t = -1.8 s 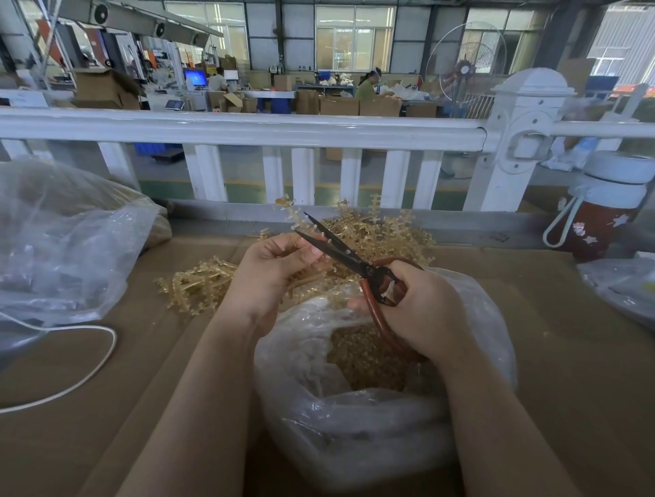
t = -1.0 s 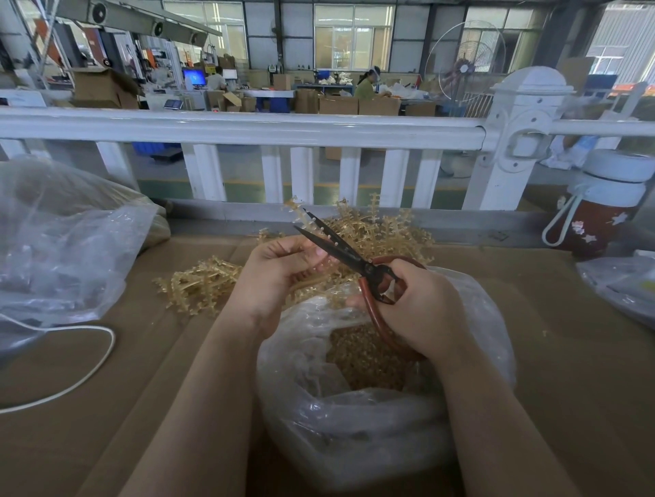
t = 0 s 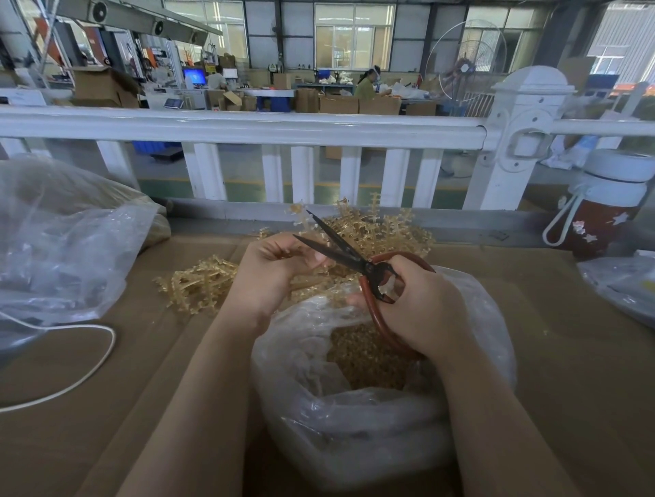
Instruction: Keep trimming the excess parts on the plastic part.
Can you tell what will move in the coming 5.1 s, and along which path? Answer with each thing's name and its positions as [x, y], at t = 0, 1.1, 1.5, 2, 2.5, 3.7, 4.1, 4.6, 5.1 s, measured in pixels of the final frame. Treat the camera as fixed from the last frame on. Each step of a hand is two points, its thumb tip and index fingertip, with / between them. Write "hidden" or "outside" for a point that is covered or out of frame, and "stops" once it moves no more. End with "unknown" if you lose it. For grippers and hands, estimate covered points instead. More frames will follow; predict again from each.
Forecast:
red-handled scissors: [368, 270] [368, 270] [379, 259] [387, 254] [379, 261] [369, 271] stops
amber branched plastic part: [315, 248] [321, 250] [327, 251] [348, 262] [329, 256] [320, 260] [325, 267] stops
left hand: [323, 255]/[328, 250] [332, 258]/[335, 261] [343, 260]/[344, 257] [361, 265]/[358, 270] [329, 242]/[333, 253] [325, 252]/[335, 253] [333, 260]/[340, 256] [336, 264]/[344, 257] [324, 257]/[327, 257]
right hand: [348, 293]/[372, 281] [344, 295]/[367, 282] [356, 278]/[370, 286] [364, 275]/[365, 279] [348, 283]/[368, 270] [346, 294]/[363, 278] stops

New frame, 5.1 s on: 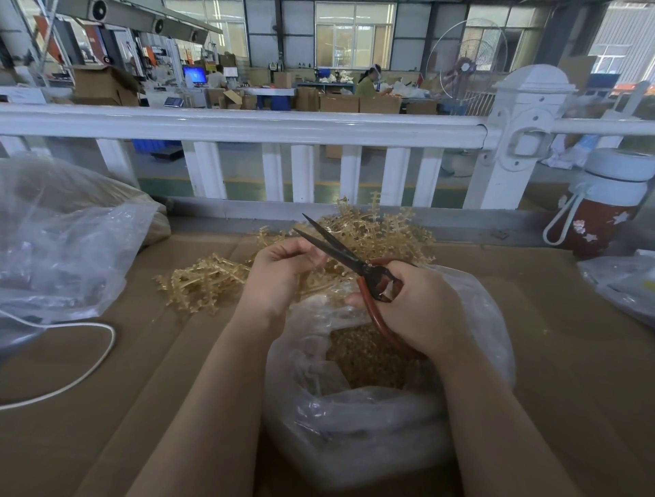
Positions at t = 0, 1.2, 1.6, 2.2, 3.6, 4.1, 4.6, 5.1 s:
red-handled scissors: [367, 272] [377, 256] [380, 252] [369, 265] [369, 268] stops
amber branched plastic part: [319, 264] [340, 276] [331, 267] [325, 270] [321, 276] stops
left hand: [324, 255]/[326, 255] [339, 259]/[337, 257] [325, 249]/[330, 253] [323, 246]/[340, 251] [324, 250]/[336, 256] [322, 250]/[333, 256] [325, 258]/[335, 264] [325, 258]/[336, 260]
right hand: [343, 294]/[363, 277] [360, 274]/[367, 275] [350, 272]/[376, 263] [347, 291]/[370, 272] [344, 288]/[371, 280] [344, 291]/[365, 279] [341, 294]/[365, 282] [344, 295]/[358, 278]

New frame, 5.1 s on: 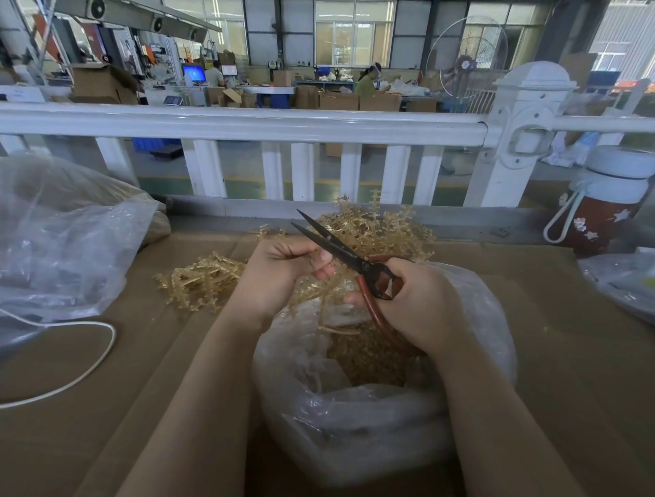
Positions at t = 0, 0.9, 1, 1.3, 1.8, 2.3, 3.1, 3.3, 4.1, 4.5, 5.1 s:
red-handled scissors: [367, 270] [387, 247] [397, 241] [407, 234] [408, 234] [410, 233] [412, 231] [412, 232] [414, 232] [417, 231] [395, 238]
amber branched plastic part: [322, 279] [346, 269] [353, 269] [358, 269] [356, 264] [356, 261] [355, 260] [356, 259] [355, 256] [350, 257] [351, 259]
left hand: [326, 256]/[336, 258] [345, 249]/[339, 242] [343, 255]/[339, 255] [367, 293]/[356, 286] [354, 281]/[336, 262] [353, 278]/[336, 256] [354, 278]/[342, 253] [354, 277]/[341, 253] [350, 270]/[345, 247] [321, 262]/[341, 249] [334, 258]/[354, 253]
right hand: [345, 293]/[358, 276] [361, 274]/[363, 273] [369, 267]/[367, 272] [374, 259]/[372, 265] [374, 257]/[377, 258] [376, 258]/[378, 258] [380, 256]/[382, 254] [379, 255]/[382, 252] [376, 253]/[377, 251] [390, 246]/[382, 257] [370, 266]/[368, 262]

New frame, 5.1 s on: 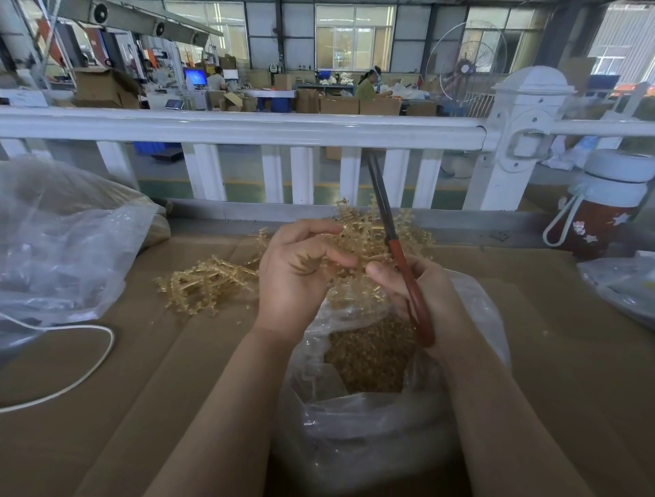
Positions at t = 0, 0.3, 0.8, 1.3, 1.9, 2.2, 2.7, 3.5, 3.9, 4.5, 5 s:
red-handled scissors: [394, 242] [394, 241] [386, 245] [396, 242] [371, 265] stops
amber branched plastic part: [350, 262] [346, 262] [345, 268] [301, 224] stops
left hand: [333, 261]/[353, 256] [362, 265]/[342, 218] [368, 284]/[364, 283] [305, 228]/[307, 234] [322, 245]/[323, 237] [322, 250]/[324, 241] [327, 250]/[328, 239] [327, 249]/[320, 242] [326, 248]/[323, 242] [326, 249]/[318, 244] [328, 253]/[325, 248]
right hand: [369, 269]/[368, 265] [367, 273]/[368, 267] [357, 275]/[366, 273] [368, 260]/[372, 261] [340, 288]/[359, 268] [338, 298]/[363, 273] [342, 295]/[368, 275] [339, 295]/[364, 278] [337, 297]/[364, 283] [339, 297]/[363, 280] [343, 293]/[370, 279]

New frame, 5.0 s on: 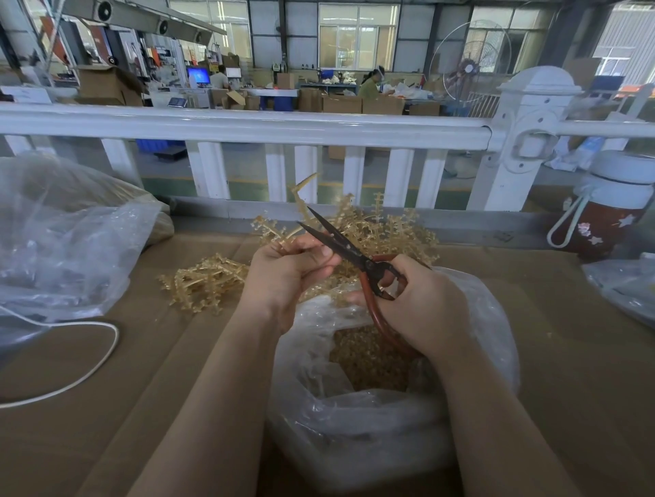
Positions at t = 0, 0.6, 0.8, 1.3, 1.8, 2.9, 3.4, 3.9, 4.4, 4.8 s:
red-handled scissors: [370, 266] [370, 266] [371, 264] [372, 268] [370, 267] [369, 274] [371, 273] [371, 269] [379, 255] [378, 255]
amber branched plastic part: [308, 222] [311, 222] [310, 221] [310, 225] [306, 226] [307, 230] [309, 229] [308, 234] [333, 259] [328, 245]
left hand: [332, 254]/[330, 249] [339, 256]/[335, 247] [337, 256]/[330, 246] [334, 259]/[334, 251] [331, 258]/[327, 250] [330, 264]/[327, 253] [320, 241]/[325, 245] [323, 241]/[329, 244] [358, 267]/[353, 264] [340, 249]/[340, 251]
right hand: [347, 293]/[374, 280] [345, 295]/[377, 288] [346, 294]/[381, 287] [350, 290]/[379, 281] [347, 291]/[378, 285] [346, 296]/[369, 297] [352, 297]/[372, 295] [346, 294]/[369, 286] [365, 281]/[370, 286] [353, 280]/[370, 273]

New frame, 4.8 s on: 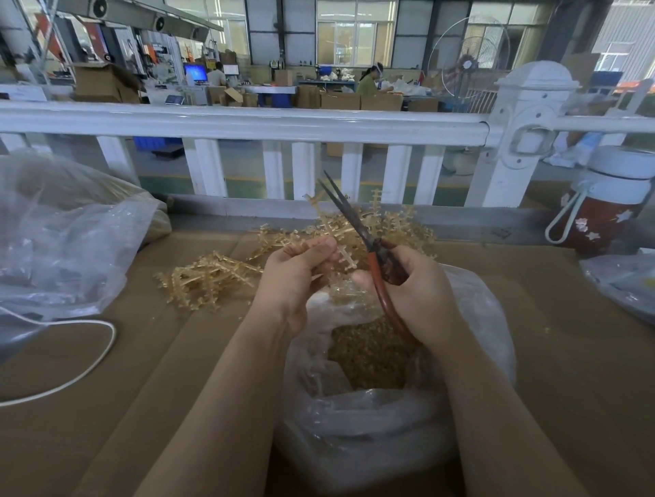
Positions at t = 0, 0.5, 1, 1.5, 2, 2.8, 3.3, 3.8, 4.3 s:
red-handled scissors: [375, 250] [370, 259] [369, 260] [371, 259] [372, 259] [375, 249] [377, 253] [369, 267] [369, 266]
amber branched plastic part: [325, 241] [319, 231] [315, 229] [316, 229] [314, 227] [336, 258] [328, 247] stops
left hand: [337, 245]/[337, 247] [329, 244]/[335, 251] [325, 242]/[330, 244] [329, 243]/[336, 246] [330, 238]/[331, 239] [357, 264]/[355, 261] [330, 247]/[331, 256] [322, 251]/[331, 252] [331, 250]/[341, 249]
right hand: [350, 276]/[367, 268] [344, 286]/[376, 274] [347, 285]/[379, 278] [346, 284]/[380, 275] [348, 282]/[382, 280] [355, 273]/[363, 275] [350, 275]/[367, 268] [346, 290]/[372, 276] [346, 287]/[370, 275]

